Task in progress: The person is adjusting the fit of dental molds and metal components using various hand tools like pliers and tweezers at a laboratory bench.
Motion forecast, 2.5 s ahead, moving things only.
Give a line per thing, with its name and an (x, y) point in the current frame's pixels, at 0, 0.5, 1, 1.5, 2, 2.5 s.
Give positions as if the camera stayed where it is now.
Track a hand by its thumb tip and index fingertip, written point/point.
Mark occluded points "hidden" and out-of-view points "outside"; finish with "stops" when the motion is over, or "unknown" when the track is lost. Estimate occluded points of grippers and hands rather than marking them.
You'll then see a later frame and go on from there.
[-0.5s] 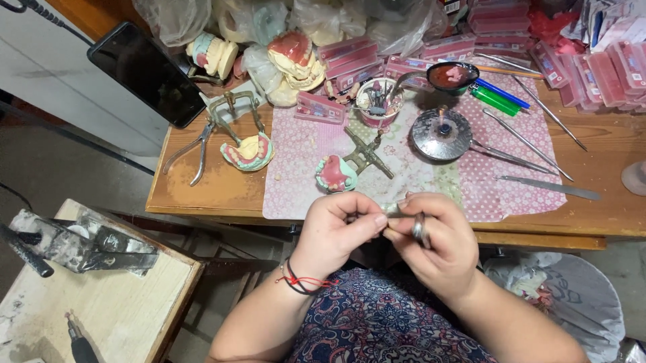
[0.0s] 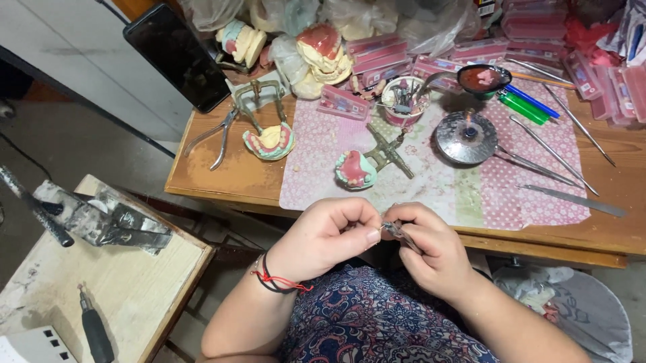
metal dental pliers: (402, 236) (404, 240) (415, 229) (408, 226) (406, 232) (415, 260)
small metal wire clasp: (383, 228) (385, 235) (391, 218) (385, 209) (381, 214) (398, 246)
left hand: (378, 232)/(375, 240) (381, 239)/(377, 245) (385, 234)/(389, 211) (378, 211)/(385, 205) (375, 214)/(379, 212) (395, 246)/(399, 244)
right hand: (401, 239)/(392, 245) (402, 237)/(389, 242) (423, 228)/(403, 232) (418, 224)/(405, 228) (414, 245)/(399, 258) (415, 279)/(431, 297)

